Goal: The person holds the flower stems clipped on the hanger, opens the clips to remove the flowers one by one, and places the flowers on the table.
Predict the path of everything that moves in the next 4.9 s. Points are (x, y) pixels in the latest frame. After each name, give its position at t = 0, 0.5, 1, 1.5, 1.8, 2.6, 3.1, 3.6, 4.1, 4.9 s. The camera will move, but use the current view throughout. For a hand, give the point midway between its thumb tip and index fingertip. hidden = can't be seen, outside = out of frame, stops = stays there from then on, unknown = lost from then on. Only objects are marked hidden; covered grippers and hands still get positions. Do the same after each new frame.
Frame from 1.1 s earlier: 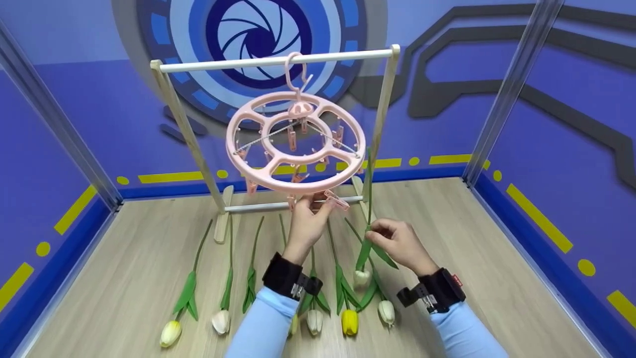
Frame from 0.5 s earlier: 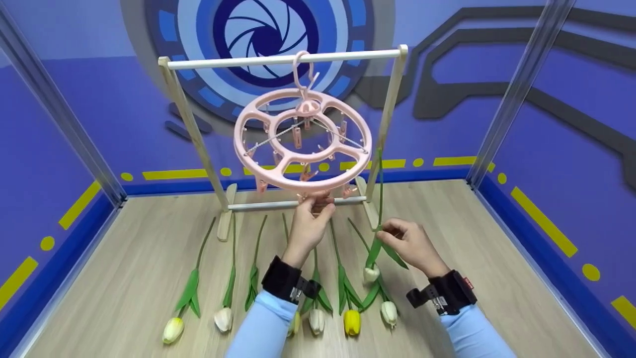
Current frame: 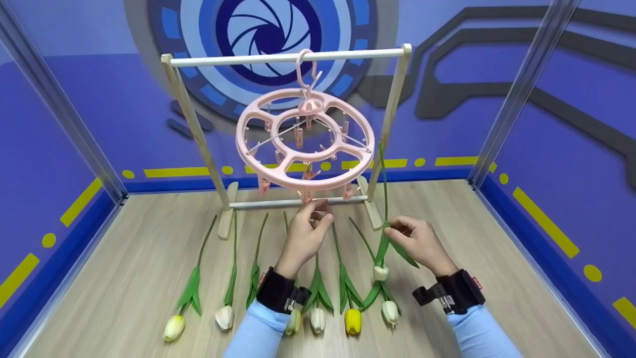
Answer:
white tulip with green stem: (386, 222) (397, 221) (408, 221) (415, 229) (417, 235) (412, 247) (407, 256) (407, 258) stops
left hand: (334, 212) (327, 221) (312, 231) (308, 238) (313, 240) (326, 250) (330, 253) (331, 254) (340, 261) (346, 265)
right hand: (388, 233) (398, 231) (411, 230) (418, 236) (418, 240) (414, 251) (410, 260) (410, 264) stops

